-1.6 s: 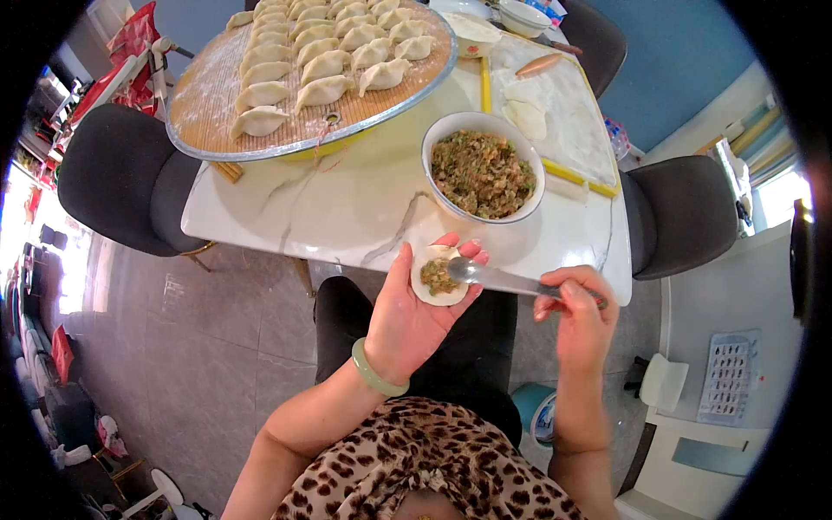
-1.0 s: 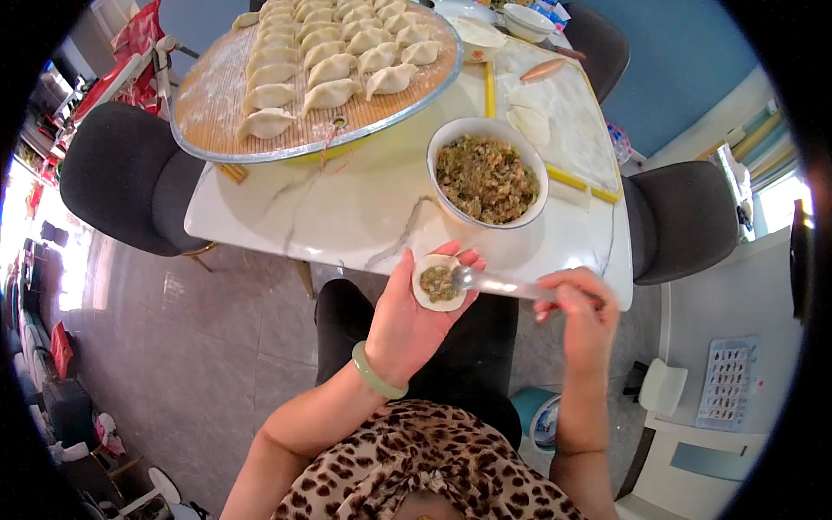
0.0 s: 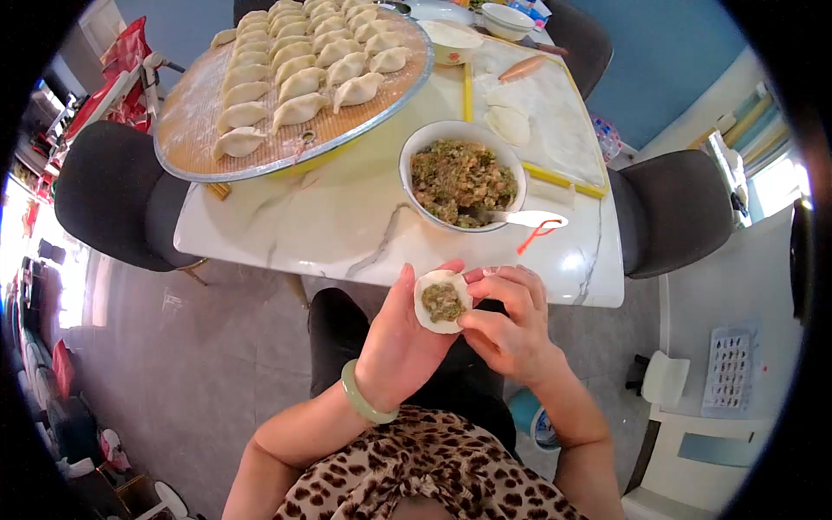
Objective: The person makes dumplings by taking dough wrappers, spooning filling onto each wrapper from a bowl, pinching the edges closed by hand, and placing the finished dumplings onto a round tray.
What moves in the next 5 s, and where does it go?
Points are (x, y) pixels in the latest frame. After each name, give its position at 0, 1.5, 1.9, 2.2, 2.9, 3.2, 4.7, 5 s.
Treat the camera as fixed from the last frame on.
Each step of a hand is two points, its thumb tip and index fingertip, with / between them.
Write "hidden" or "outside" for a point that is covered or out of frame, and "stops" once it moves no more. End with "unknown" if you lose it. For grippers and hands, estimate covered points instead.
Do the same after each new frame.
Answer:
dumpling wrapper with filling: (442, 302) (439, 321) (426, 321) (426, 319) (429, 314) hidden (397, 303) (405, 315)
left hand: (393, 248)/(448, 243) (435, 315)/(447, 272) (429, 317)/(441, 304) (427, 313)/(444, 299) (415, 306)/(433, 299) (407, 304)/(422, 299) (378, 289)/(390, 263) (391, 307)/(395, 275)
right hand: (456, 305)/(458, 295) (441, 310)/(439, 281) (422, 319)/(405, 277) (424, 313)/(408, 277) (396, 306)/(384, 272) (388, 302)/(378, 281) (406, 311)/(394, 232) (408, 311)/(418, 248)

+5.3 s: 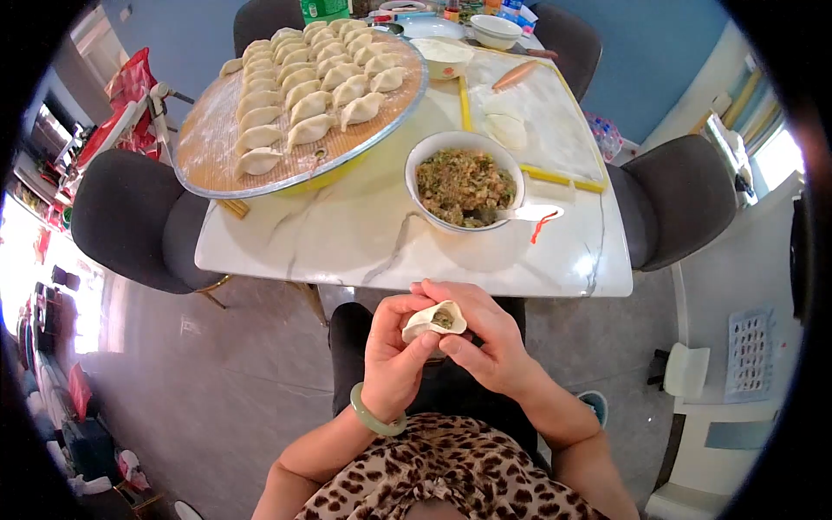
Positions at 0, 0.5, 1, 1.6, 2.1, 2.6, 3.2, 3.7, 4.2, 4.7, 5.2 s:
dumpling wrapper with filling: (435, 320) (434, 329) (431, 333) (427, 340) (438, 334) (440, 327) (436, 312) (439, 329) (438, 338) (443, 333) (437, 342)
left hand: (426, 318)/(420, 284) (429, 318)/(419, 289) (432, 322)/(426, 290) (430, 326)/(429, 297) (430, 323)/(427, 290) (429, 315)/(431, 289) (427, 300)/(431, 274) (432, 314)/(434, 291) (431, 324)/(436, 306) (426, 319)/(437, 304) (422, 324)/(438, 313)
right hand: (425, 322)/(420, 263) (434, 321)/(425, 263) (434, 326)/(419, 271) (428, 337)/(404, 292) (425, 339)/(399, 280) (426, 315)/(406, 259) (462, 288)/(434, 239) (442, 313)/(410, 279) (423, 316)/(405, 301) (432, 299)/(400, 271) (415, 312)/(396, 299)

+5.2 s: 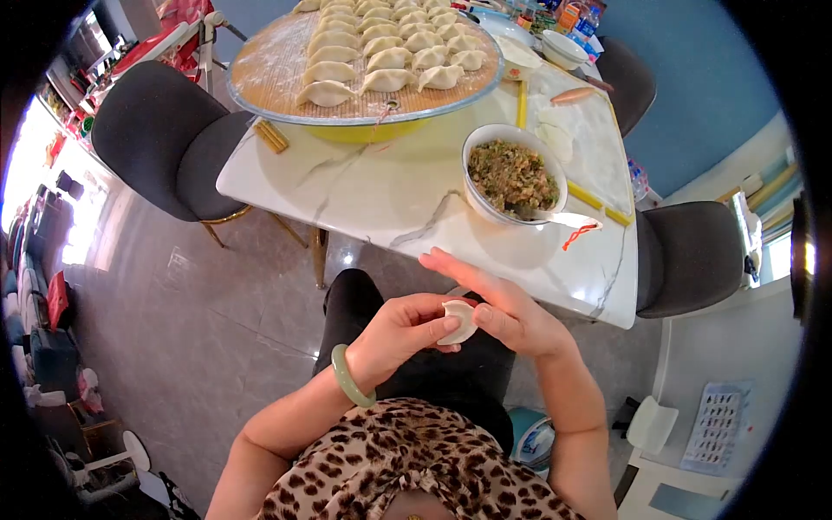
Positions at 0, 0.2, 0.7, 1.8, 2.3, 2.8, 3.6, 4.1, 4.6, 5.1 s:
dumpling wrapper with filling: (458, 321) (455, 332) (464, 292) (443, 325) (443, 341) (437, 323) (433, 311) (450, 314) outside (301, 2)
left hand: (445, 300)/(460, 294) (442, 297)/(453, 295) (454, 274)/(442, 254) (425, 277)/(447, 292) (424, 297)/(444, 307) (407, 264)/(445, 304) (404, 260)/(432, 285) (435, 278)/(427, 240) (361, 158)/(366, 154) (359, 157)/(360, 150)
right hand: (446, 285)/(431, 267) (437, 289)/(419, 275) (470, 295)/(467, 218) (439, 277)/(406, 266) (438, 301)/(407, 287) (448, 284)/(412, 276) (450, 290)/(451, 251) (430, 294)/(426, 263) outside outside

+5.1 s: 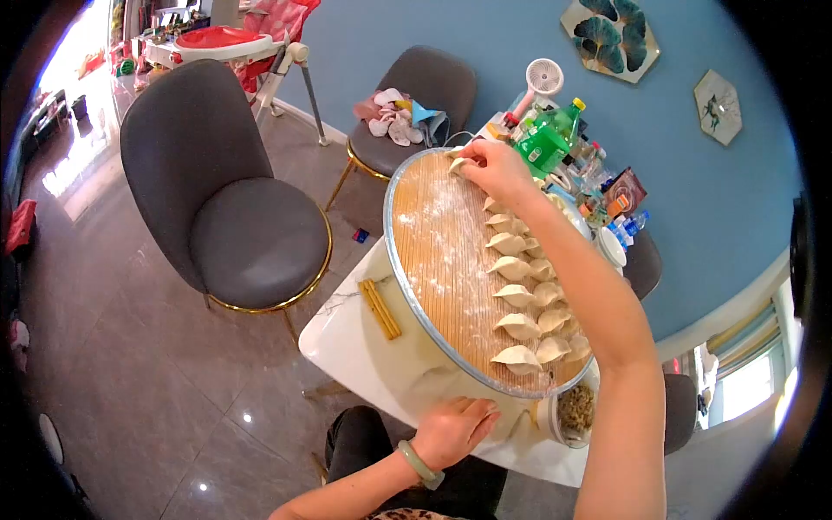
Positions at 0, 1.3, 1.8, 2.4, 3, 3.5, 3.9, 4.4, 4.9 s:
round dumpling wrapper: hidden (589, 342) (582, 335) (594, 333) (578, 451) (518, 500) (509, 489) (501, 482) (505, 482)
left hand: (484, 397)/(482, 387) (490, 385)/(483, 390) (486, 384)/(479, 389) (483, 384)/(477, 389) (534, 467)/(534, 475) (512, 466)/(542, 466) (490, 454)/(527, 447) (485, 450)/(522, 440) (483, 455)/(519, 444)
right hand: (453, 144)/(452, 138) (592, 335)/(590, 327) (589, 327)/(586, 324) (610, 312)/(601, 312) (605, 428)/(591, 426) (550, 475)/(532, 472) (568, 465)/(553, 462) (519, 472)/(513, 470) (520, 473)/(514, 472)

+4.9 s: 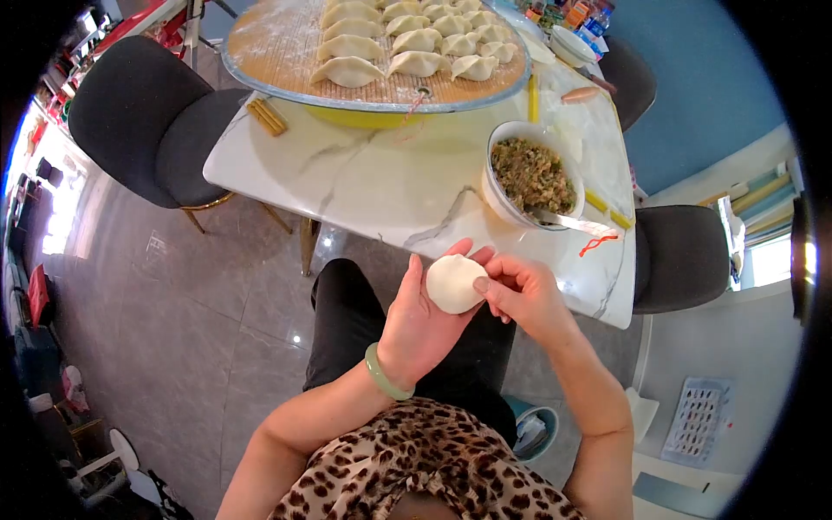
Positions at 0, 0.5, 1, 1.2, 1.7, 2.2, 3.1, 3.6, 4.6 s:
metal spoon with red string: (572, 222) (572, 222) (580, 222) (578, 204) (565, 180) (568, 210) (572, 228) (509, 279) (528, 281)
round dumpling wrapper: (455, 283) (438, 293) (467, 285) (467, 291) (467, 253) (481, 226) (493, 238) (491, 249) (478, 255)
left hand: (405, 235)/(460, 221) (390, 235)/(450, 222) (437, 219)/(482, 216) (459, 229)/(479, 228) (456, 195)/(479, 211) (469, 171)/(491, 188) (465, 176)/(501, 186) (450, 192)/(497, 202) (432, 202)/(475, 199)
right hand: (467, 263)/(466, 267) (493, 296)/(500, 277) (573, 207)/(572, 185) (569, 179)/(560, 175) (563, 176)/(558, 164) (568, 209)/(560, 195) (594, 219)/(572, 216) (502, 309)/(504, 286) (526, 321)/(526, 302)

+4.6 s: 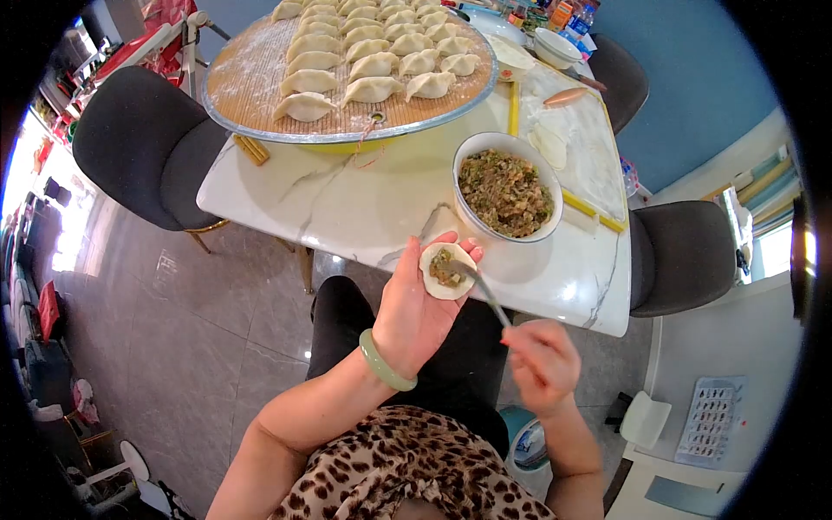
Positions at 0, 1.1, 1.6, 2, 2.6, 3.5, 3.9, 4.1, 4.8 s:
metal spoon with red string: (489, 295) (500, 296) (486, 308) (541, 231) (549, 236) stops
round dumpling wrapper: (447, 270) (452, 281) (446, 277) (449, 291) (488, 321) (476, 358) (478, 337) (479, 333) (465, 315)
left hand: (399, 222)/(442, 216) (403, 226)/(451, 226) (399, 225)/(444, 223) (404, 234)/(449, 235) (451, 259)/(502, 265) (476, 358)/(496, 279) (478, 334)/(493, 288) (470, 327)/(488, 296) (456, 302)/(469, 287)
right hand: (495, 335)/(490, 316) (529, 285)/(513, 279) (517, 303)/(504, 296) (553, 205)/(545, 207) (493, 324)/(502, 315) (484, 341)/(493, 322) (485, 330)/(497, 308) (473, 326)/(475, 261) (445, 307)/(436, 247)

